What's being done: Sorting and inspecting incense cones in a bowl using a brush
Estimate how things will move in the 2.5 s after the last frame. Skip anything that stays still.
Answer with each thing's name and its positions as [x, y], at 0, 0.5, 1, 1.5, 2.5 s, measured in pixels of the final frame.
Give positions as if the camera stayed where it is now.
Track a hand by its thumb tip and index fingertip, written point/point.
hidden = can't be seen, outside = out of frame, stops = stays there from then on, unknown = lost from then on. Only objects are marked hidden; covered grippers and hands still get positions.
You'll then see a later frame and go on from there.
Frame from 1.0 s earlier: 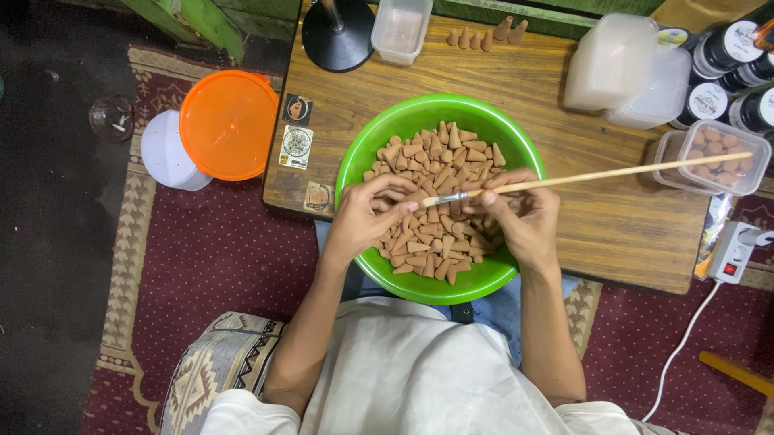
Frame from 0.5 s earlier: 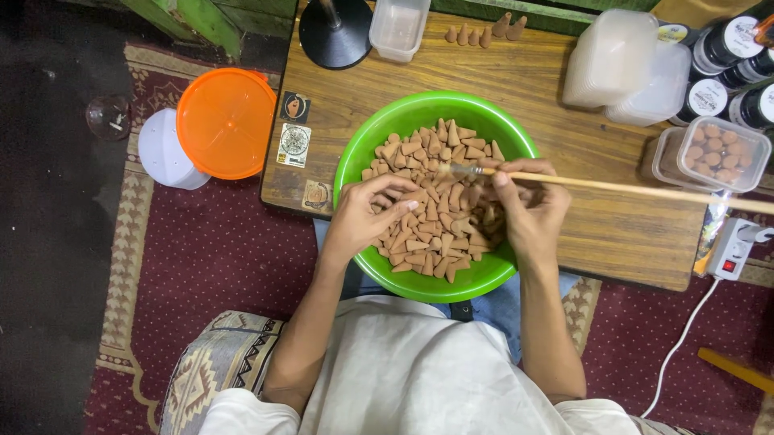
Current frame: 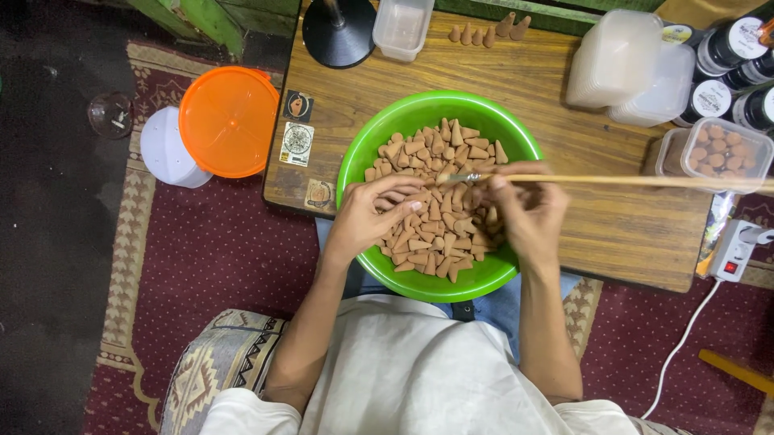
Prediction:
long wooden-handled paintbrush: [605, 180] [601, 185] [598, 186] [584, 189] [590, 174]
left hand: [419, 204]/[424, 182] [413, 198]/[427, 179] [411, 195]/[425, 176] [415, 194]/[428, 179] [427, 229]/[423, 189]
right hand: [491, 178]/[496, 170] [484, 182]/[493, 173] [476, 182]/[481, 176] [464, 202]/[470, 197] [473, 193]/[473, 190]

